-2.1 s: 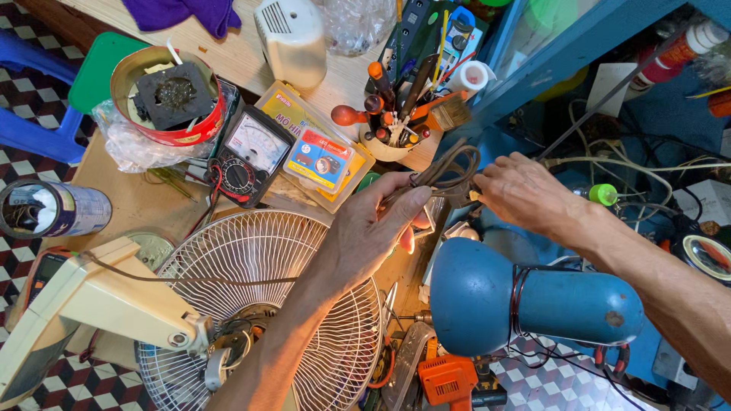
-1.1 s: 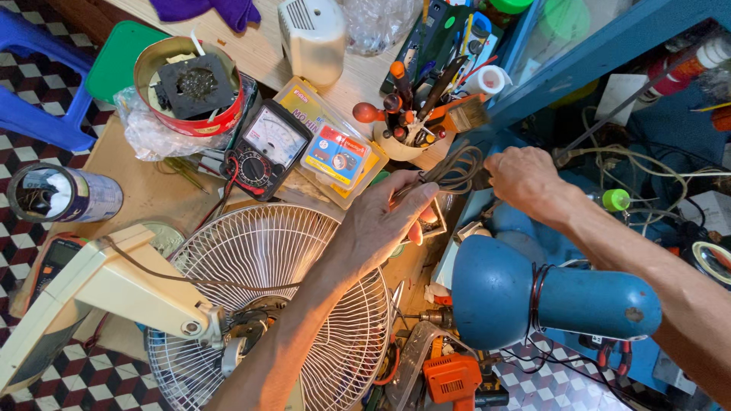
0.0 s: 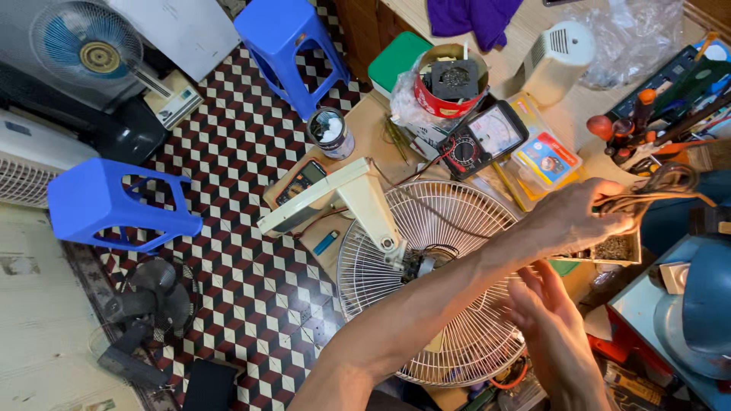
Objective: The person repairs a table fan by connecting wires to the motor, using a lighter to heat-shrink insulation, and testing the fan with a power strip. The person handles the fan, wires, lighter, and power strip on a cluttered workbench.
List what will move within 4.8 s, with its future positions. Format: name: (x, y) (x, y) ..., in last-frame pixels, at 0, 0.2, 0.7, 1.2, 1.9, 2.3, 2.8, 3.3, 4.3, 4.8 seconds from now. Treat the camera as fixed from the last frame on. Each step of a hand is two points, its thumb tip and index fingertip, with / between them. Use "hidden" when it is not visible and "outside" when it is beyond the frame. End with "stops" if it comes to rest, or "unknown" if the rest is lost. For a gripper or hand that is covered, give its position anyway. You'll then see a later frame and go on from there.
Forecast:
cream table fan with wire grille: (409, 260) (409, 260) (409, 260) (415, 283) (409, 298) (401, 305) (391, 308) (385, 306) (388, 311) (393, 312)
bundled brown power cord with plug: (651, 192) (623, 224) (576, 207) (556, 195) (492, 269) stops
left hand: (626, 225)/(611, 187) (629, 234)/(619, 185) (336, 161)/(348, 163) (354, 184)/(365, 193) (335, 232)/(356, 223) (325, 241)/(357, 233) (307, 247)/(351, 229) (288, 279)/(348, 214) stops
right hand: (525, 286)/(531, 260) (519, 232)/(516, 214) (556, 214)/(545, 198) (533, 194)/(529, 196) (276, 289)/(308, 273) (252, 283)/(287, 266) (257, 273)/(260, 267) (249, 266)/(249, 265) (247, 260)/(250, 266) (241, 285)/(249, 279)

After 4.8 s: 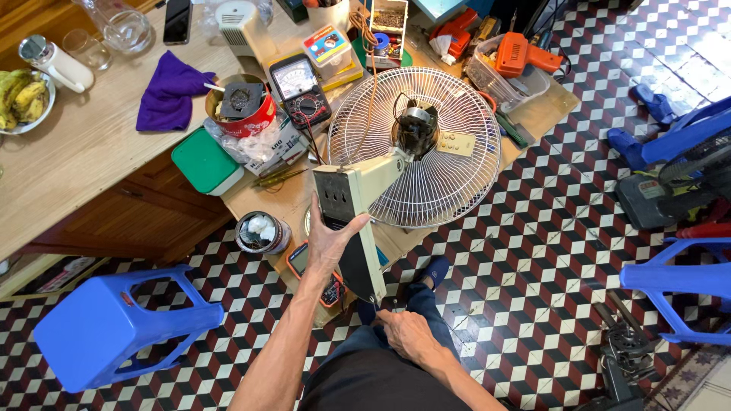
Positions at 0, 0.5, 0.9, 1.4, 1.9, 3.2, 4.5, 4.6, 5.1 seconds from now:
right hand: (377, 319)/(371, 312) (378, 305)/(373, 301) (378, 309)/(377, 302) (383, 301)/(380, 300) stops

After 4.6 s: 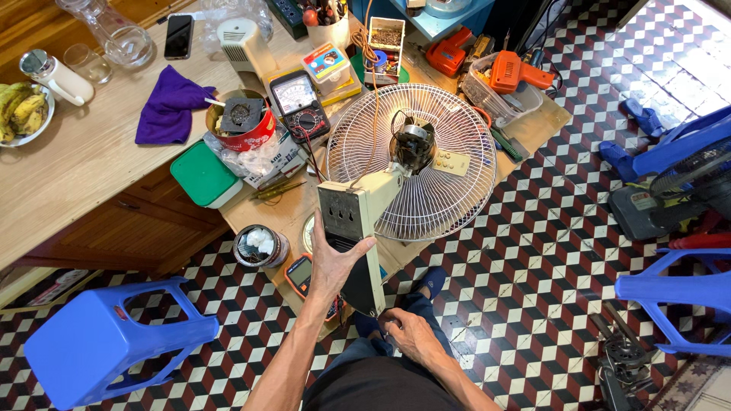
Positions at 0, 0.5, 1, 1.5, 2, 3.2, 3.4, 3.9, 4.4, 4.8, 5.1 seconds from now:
small cream remote control: (451, 162) (451, 162) (451, 162) (451, 162) (446, 139) (438, 267) (442, 261) (440, 257) (436, 262) (431, 262) (429, 264)
left hand: (377, 240)/(317, 206) (376, 239)/(316, 204) (376, 238)/(315, 203) (374, 239)/(315, 204) (369, 240)/(310, 206) (372, 244)/(311, 209) (374, 244)/(313, 209) (379, 248)/(314, 211) (389, 253)/(321, 213) stops
right hand: (383, 320)/(380, 319) (383, 320)/(380, 317) (384, 319)/(381, 315) (386, 312)/(386, 301) (435, 169)/(446, 136) (434, 270)/(424, 276) (457, 253)/(431, 266) (450, 250)/(426, 259) (440, 260)/(426, 260) (435, 261)/(423, 260) (432, 262)/(421, 262)

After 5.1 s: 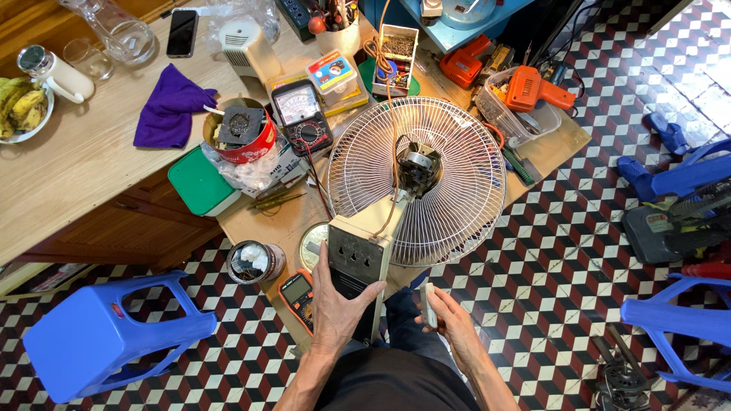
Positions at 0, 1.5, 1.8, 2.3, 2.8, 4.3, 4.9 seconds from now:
left hand: (384, 287)/(319, 242) (393, 261)/(344, 212) (414, 242)/(391, 225) (394, 221)/(388, 220) (387, 216)/(382, 217) stops

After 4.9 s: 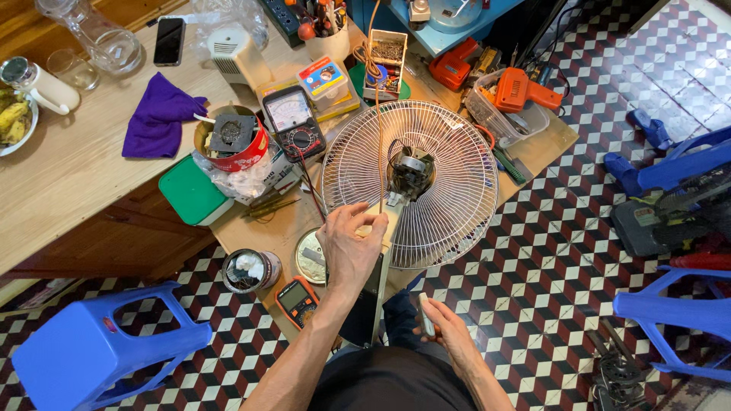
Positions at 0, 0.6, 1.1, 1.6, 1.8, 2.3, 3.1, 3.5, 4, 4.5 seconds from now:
left hand: (384, 219)/(378, 224) (384, 220)/(377, 223) (384, 220)/(377, 223) (382, 212)/(372, 221) (382, 211)/(372, 222) (381, 210)/(372, 222) (392, 218)/(376, 213) (404, 228)/(380, 211) (423, 245)/(397, 222) (442, 264)/(420, 236)

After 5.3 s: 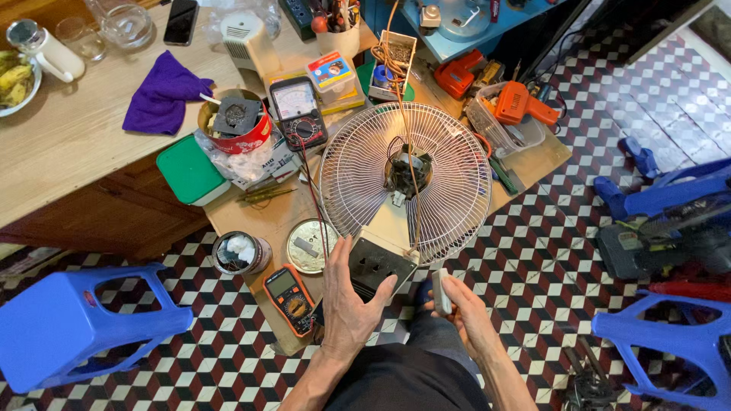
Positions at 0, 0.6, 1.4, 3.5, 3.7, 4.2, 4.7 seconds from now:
cream table fan with wire grille: (400, 200) (390, 187) (383, 187) (407, 199) (407, 199) (393, 198) (378, 192)
small cream remote control: (441, 292) (474, 223) (471, 225) (184, 163) (200, 156) stops
left hand: (392, 279)/(346, 238) (410, 192)/(393, 188) (371, 174)/(365, 185) (186, 162)/(187, 165) (206, 169)/(201, 176) (366, 236)/(314, 237) (384, 233)/(298, 225)
right hand: (449, 281)/(435, 278) (472, 213)/(455, 217) (468, 217)/(452, 224) unknown

